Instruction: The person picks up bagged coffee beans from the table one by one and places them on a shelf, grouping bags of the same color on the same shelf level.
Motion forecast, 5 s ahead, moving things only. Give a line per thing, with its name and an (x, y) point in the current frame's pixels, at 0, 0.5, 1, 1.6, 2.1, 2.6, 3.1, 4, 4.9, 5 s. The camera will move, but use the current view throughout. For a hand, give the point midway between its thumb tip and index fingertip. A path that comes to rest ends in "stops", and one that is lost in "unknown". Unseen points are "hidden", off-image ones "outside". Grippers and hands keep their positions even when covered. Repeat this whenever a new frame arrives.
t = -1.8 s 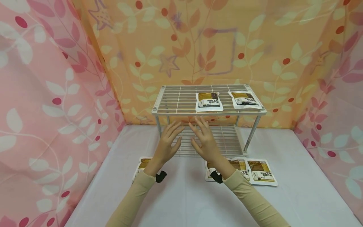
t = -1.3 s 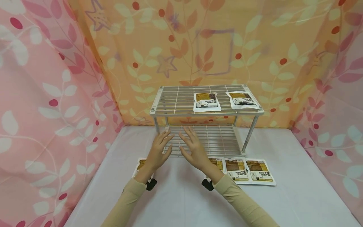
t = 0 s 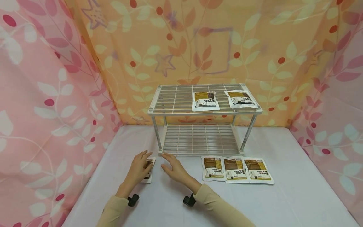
white coffee bag with yellow and black label: (145, 170) (145, 170) (145, 170) (144, 170) (146, 170) (149, 167) (153, 163) (160, 154) (165, 143) (166, 142)
left hand: (151, 159) (144, 162) (140, 165) (138, 166) (140, 167) (142, 167) (146, 165) (154, 158) (160, 150) (160, 149)
right hand: (161, 161) (157, 165) (154, 169) (150, 172) (150, 173) (152, 171) (156, 167) (165, 160) (170, 150) (171, 149)

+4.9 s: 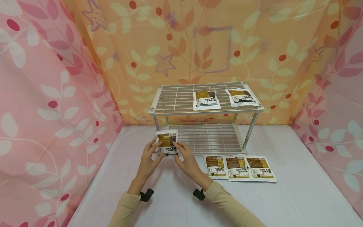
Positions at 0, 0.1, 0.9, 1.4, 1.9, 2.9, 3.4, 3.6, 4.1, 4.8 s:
white coffee bag with yellow and black label: (167, 143) (168, 142) (169, 132) (169, 126) (169, 120) (169, 109) (170, 106) (170, 105) (170, 101) (171, 99)
left hand: (162, 150) (162, 149) (162, 140) (162, 134) (163, 130) (162, 122) (162, 115) (162, 113) (162, 108) (163, 106)
right hand: (172, 150) (173, 149) (175, 140) (176, 135) (176, 130) (176, 121) (175, 114) (174, 112) (174, 107) (174, 106)

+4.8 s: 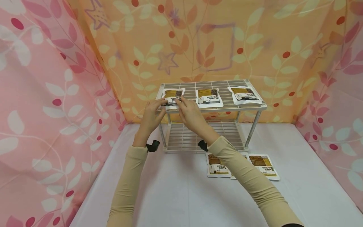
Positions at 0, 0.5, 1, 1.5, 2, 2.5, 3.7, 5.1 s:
left hand: (165, 104) (166, 104) (169, 110) (175, 120) (185, 130) (194, 138) (206, 158) (210, 162)
right hand: (176, 104) (177, 106) (180, 114) (188, 123) (199, 132) (208, 137) (222, 150) (221, 159)

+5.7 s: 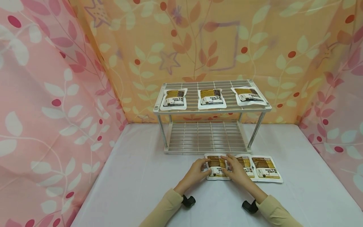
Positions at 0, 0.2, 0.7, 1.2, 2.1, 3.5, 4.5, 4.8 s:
white coffee bag with brown and yellow label: (217, 166) (216, 167) (214, 164) (211, 160) (201, 153) (185, 146) (181, 141) (180, 141)
left hand: (211, 166) (211, 168) (208, 168) (205, 165) (195, 158) (180, 152) (176, 147) (176, 147)
right hand: (222, 164) (221, 165) (220, 165) (216, 164) (207, 159) (189, 153) (184, 148) (184, 147)

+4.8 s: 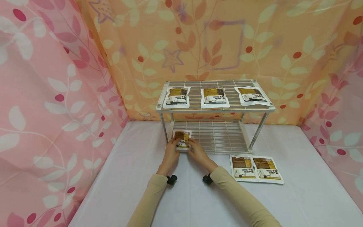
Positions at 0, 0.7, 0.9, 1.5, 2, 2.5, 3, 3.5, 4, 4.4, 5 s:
left hand: (178, 145) (178, 145) (178, 145) (185, 144) (194, 148) (206, 154) (217, 161) (225, 166) (230, 169) (233, 169) (236, 170)
right hand: (185, 146) (184, 146) (183, 147) (188, 146) (198, 147) (208, 151) (221, 153) (232, 157) (244, 159) (249, 162) (247, 166)

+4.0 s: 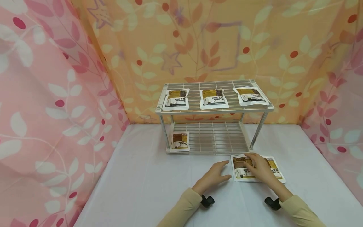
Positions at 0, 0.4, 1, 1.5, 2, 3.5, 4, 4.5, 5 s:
white coffee bag with brown and yellow label: (243, 168) (243, 168) (243, 168) (241, 168) (237, 166) (215, 153) (211, 149) (209, 143) (208, 142)
left hand: (231, 170) (234, 170) (237, 170) (236, 170) (231, 170) (209, 161) (205, 157) (204, 151) (203, 149)
right hand: (245, 159) (250, 162) (248, 166) (246, 168) (243, 168) (221, 159) (216, 155) (214, 149) (212, 146)

